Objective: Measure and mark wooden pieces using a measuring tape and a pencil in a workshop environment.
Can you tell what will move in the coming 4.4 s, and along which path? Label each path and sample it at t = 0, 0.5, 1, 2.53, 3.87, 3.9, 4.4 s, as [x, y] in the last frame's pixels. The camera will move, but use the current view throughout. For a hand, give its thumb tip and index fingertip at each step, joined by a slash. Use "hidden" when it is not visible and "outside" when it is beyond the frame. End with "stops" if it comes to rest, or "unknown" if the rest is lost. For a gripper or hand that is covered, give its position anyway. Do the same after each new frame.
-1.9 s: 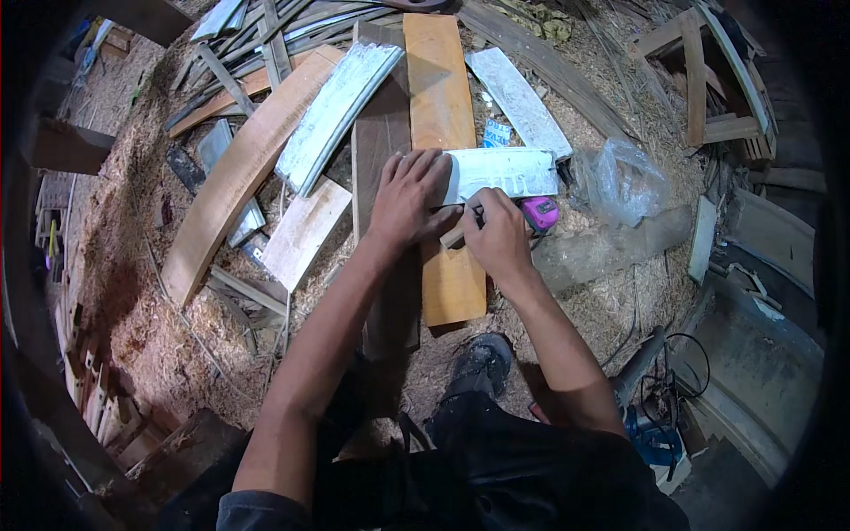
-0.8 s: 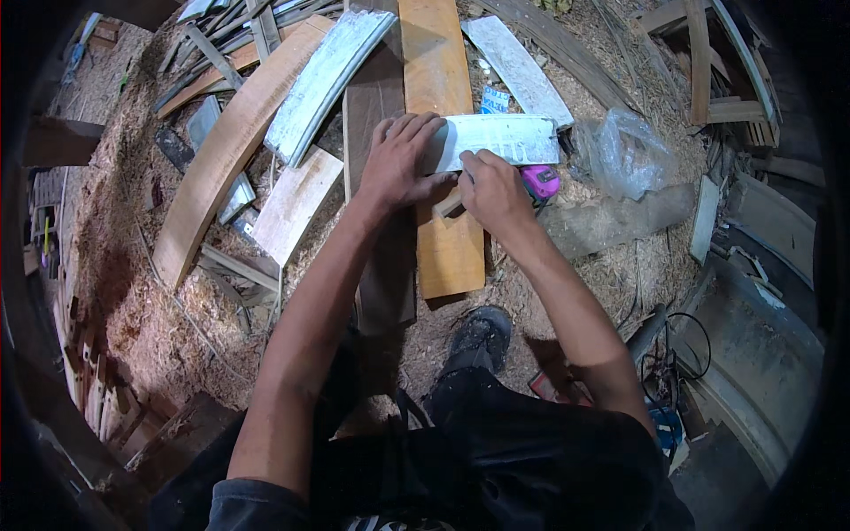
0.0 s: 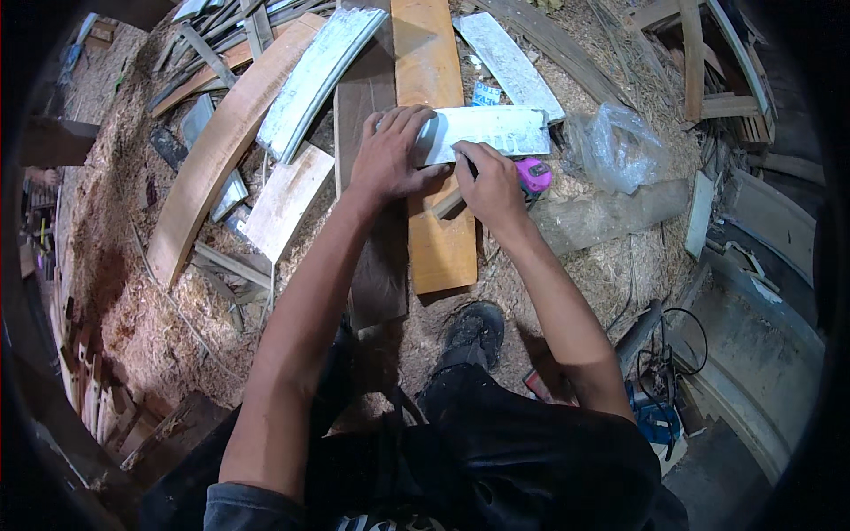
pink and blue tape measure: [534, 174] [534, 174] [534, 174] [539, 172] [449, 187] [450, 187] [455, 200]
left hand: [442, 170]/[429, 112] [442, 169]/[428, 112] [435, 162]/[429, 108] [461, 143]/[456, 112] [425, 125]/[425, 129] [426, 125]/[425, 126] [425, 96]/[430, 99]
right hand: [462, 157]/[460, 145] [460, 169]/[456, 150] [481, 153]/[477, 139] [526, 173]/[556, 153] [439, 190]/[462, 166] [438, 190]/[462, 165] [440, 205]/[463, 162]

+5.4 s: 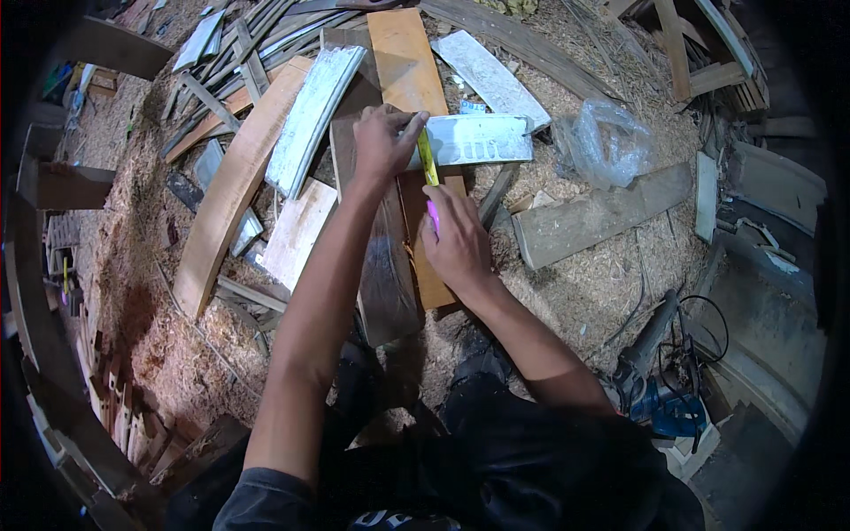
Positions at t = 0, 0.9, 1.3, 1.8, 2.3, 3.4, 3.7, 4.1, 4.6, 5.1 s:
pink and blue tape measure: [434, 216] [432, 209] [437, 202] [440, 203] [440, 203] [440, 203] [440, 203] [436, 198] [487, 174] [514, 162]
left hand: [426, 117]/[416, 116] [426, 166]/[421, 136] [429, 175]/[418, 134] [428, 174]/[418, 133] [431, 175]/[418, 133] [435, 176]/[416, 130] [433, 174]/[419, 129] [417, 178]/[403, 144] [428, 175]/[403, 123] [424, 155]/[405, 115]
right hand: [433, 215]/[435, 185] [425, 216]/[432, 185] [438, 194]/[443, 177] [445, 171]/[453, 160] [441, 166]/[450, 158] [438, 171]/[443, 165] [466, 164]/[464, 162] [436, 195]/[449, 180] [476, 174]/[496, 154] [516, 162]/[536, 142]

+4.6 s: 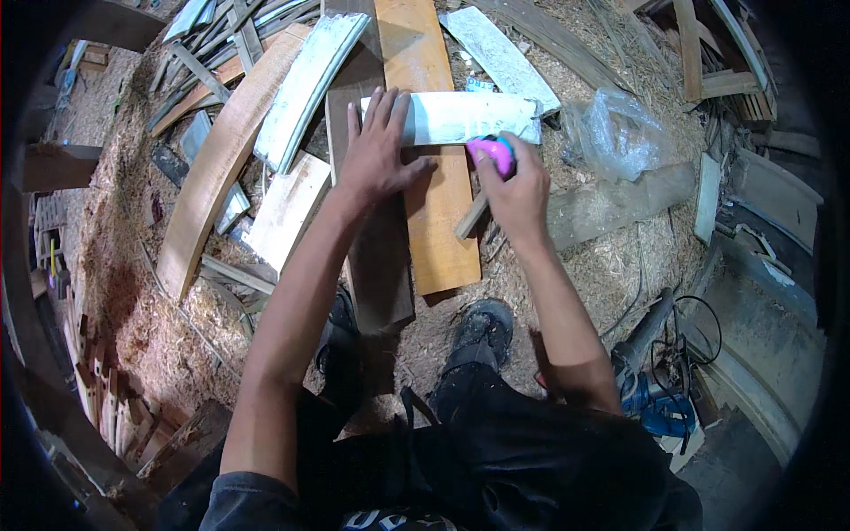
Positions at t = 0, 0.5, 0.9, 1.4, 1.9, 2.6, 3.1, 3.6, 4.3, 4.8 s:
short white painted board: [452, 118] [456, 109] [461, 100] [460, 92] [462, 108] stops
pink and blue tape measure: [493, 155] [524, 144] [521, 157] [521, 159] [451, 178] [421, 209] stops
left hand: [427, 152]/[404, 96] [425, 131]/[406, 88] [424, 119]/[403, 97] [414, 109]/[408, 94] [414, 129]/[420, 101] stops
right hand: [481, 154]/[502, 135] [523, 145]/[546, 126] [514, 159]/[537, 136] [516, 160]/[536, 137] [450, 182]/[466, 153] [449, 142]/[454, 132] [450, 132]/[459, 126] [444, 135]/[452, 133] stops

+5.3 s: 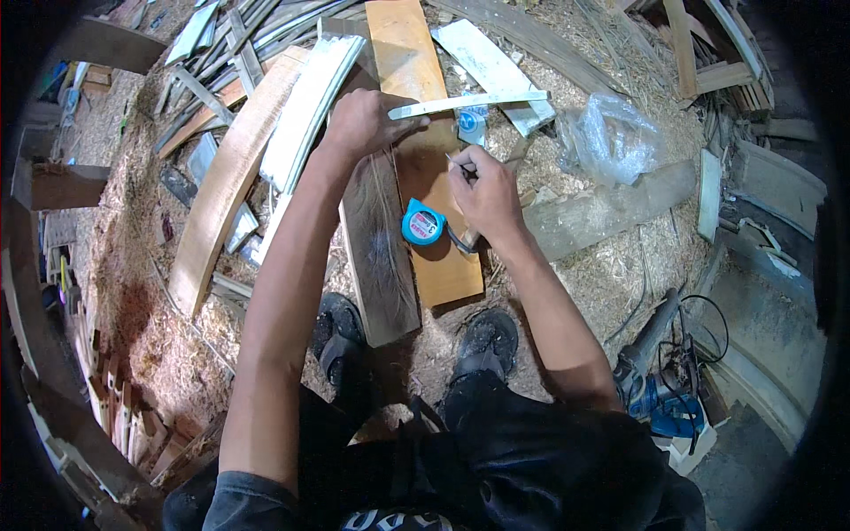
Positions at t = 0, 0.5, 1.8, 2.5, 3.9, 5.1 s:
short white painted board: [458, 102] [453, 86] [456, 110] [445, 116] [424, 148] [451, 164]
long white molded board: [309, 109] [309, 109] [309, 109] [309, 109] [328, 89] [317, 108]
dark pencil: [464, 169] [447, 111] [482, 127] [465, 136] hidden hidden
left hand: [424, 125]/[409, 105] [418, 103]/[398, 87] [415, 111]/[404, 96] [412, 164]/[387, 103] [337, 77]/[320, 60] [422, 219]/[400, 158]
right hand: [454, 169]/[462, 168] [438, 104]/[442, 104] [477, 119]/[480, 120] [458, 127]/[464, 122] [442, 147]/[460, 74] [473, 174]/[485, 103]

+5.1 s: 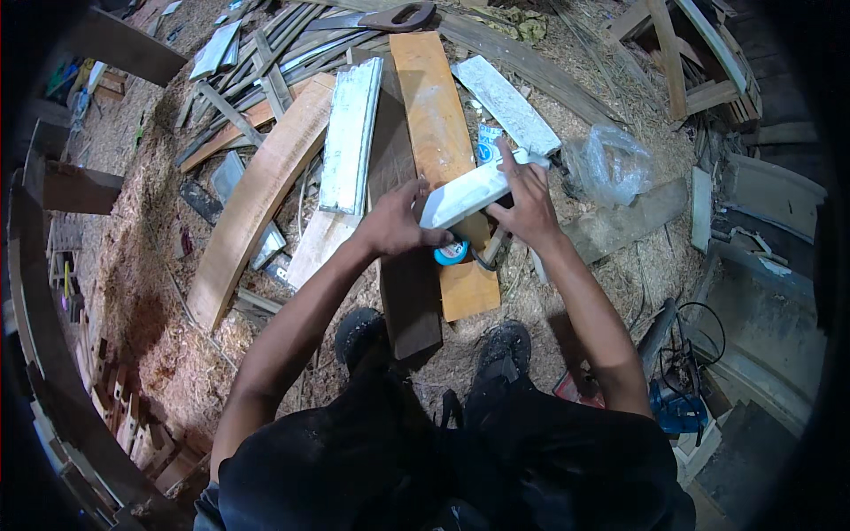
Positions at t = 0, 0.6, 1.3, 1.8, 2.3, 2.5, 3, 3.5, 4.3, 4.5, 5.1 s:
short white painted board: [471, 191] [451, 151] [483, 148] [479, 163] [500, 161] [502, 162] [487, 170] [468, 162] [465, 166] [479, 164] [501, 164]
long white molded board: [351, 135] [351, 135] [353, 141] [338, 110] [355, 102] [360, 99] [372, 106] [380, 131] [375, 121] [366, 89] [381, 179]
left hand: [445, 240]/[423, 185] [422, 174]/[441, 176] [352, 143]/[344, 148] [315, 105]/[340, 85] [364, 97]/[316, 72] [383, 100]/[342, 74] [442, 134]/[365, 84] [429, 134]/[391, 123] [402, 131]/[391, 122] [361, 112]/[366, 112] [399, 212]/[404, 142]
right hand: [489, 200]/[504, 137] [471, 159]/[528, 130] [474, 140]/[516, 131] [464, 170]/[482, 130] [484, 184]/[510, 123] [492, 180]/[506, 126] [487, 166]/[492, 137] [472, 149]/[482, 146] [464, 162]/[483, 142] [471, 161]/[492, 139] [489, 158]/[510, 139]

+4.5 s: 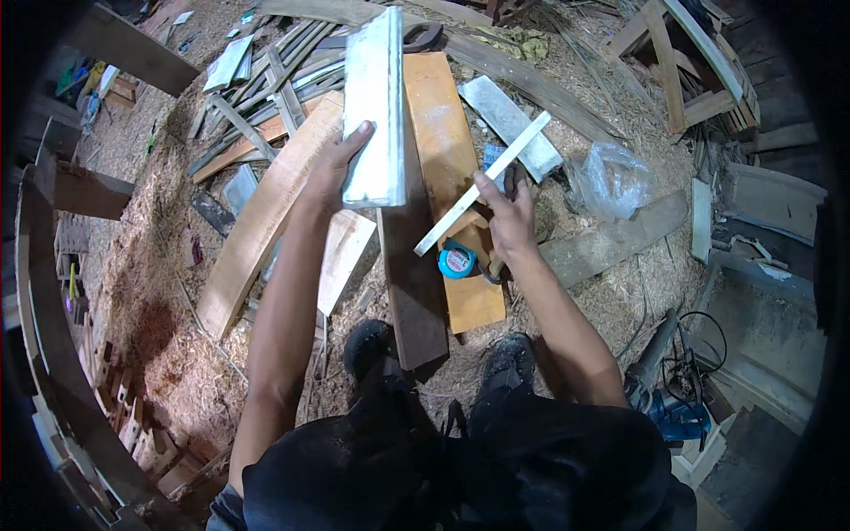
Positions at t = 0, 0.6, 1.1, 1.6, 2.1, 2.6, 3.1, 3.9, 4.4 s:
short white painted board: [482, 182] [503, 181] [504, 181] [494, 185] [492, 191] [481, 197] stops
long white molded board: [375, 109] [388, 197] [349, 182] [365, 181] [366, 179] [367, 182] [377, 160] [378, 186] [340, 158]
left hand: [371, 131]/[374, 131] [406, 228]/[410, 160] [385, 218]/[404, 177] [396, 210]/[402, 190] [397, 211]/[398, 192] [387, 208]/[408, 192] [398, 192]/[418, 183] [347, 200]/[358, 209] [282, 145]/[315, 119]
right hand: [475, 179]/[494, 157] [492, 176]/[512, 156] [493, 196]/[503, 149] [490, 194]/[497, 147] [489, 195]/[493, 153] [477, 201]/[487, 159] [472, 195]/[490, 162] [465, 193]/[475, 176] [474, 195]/[482, 159]

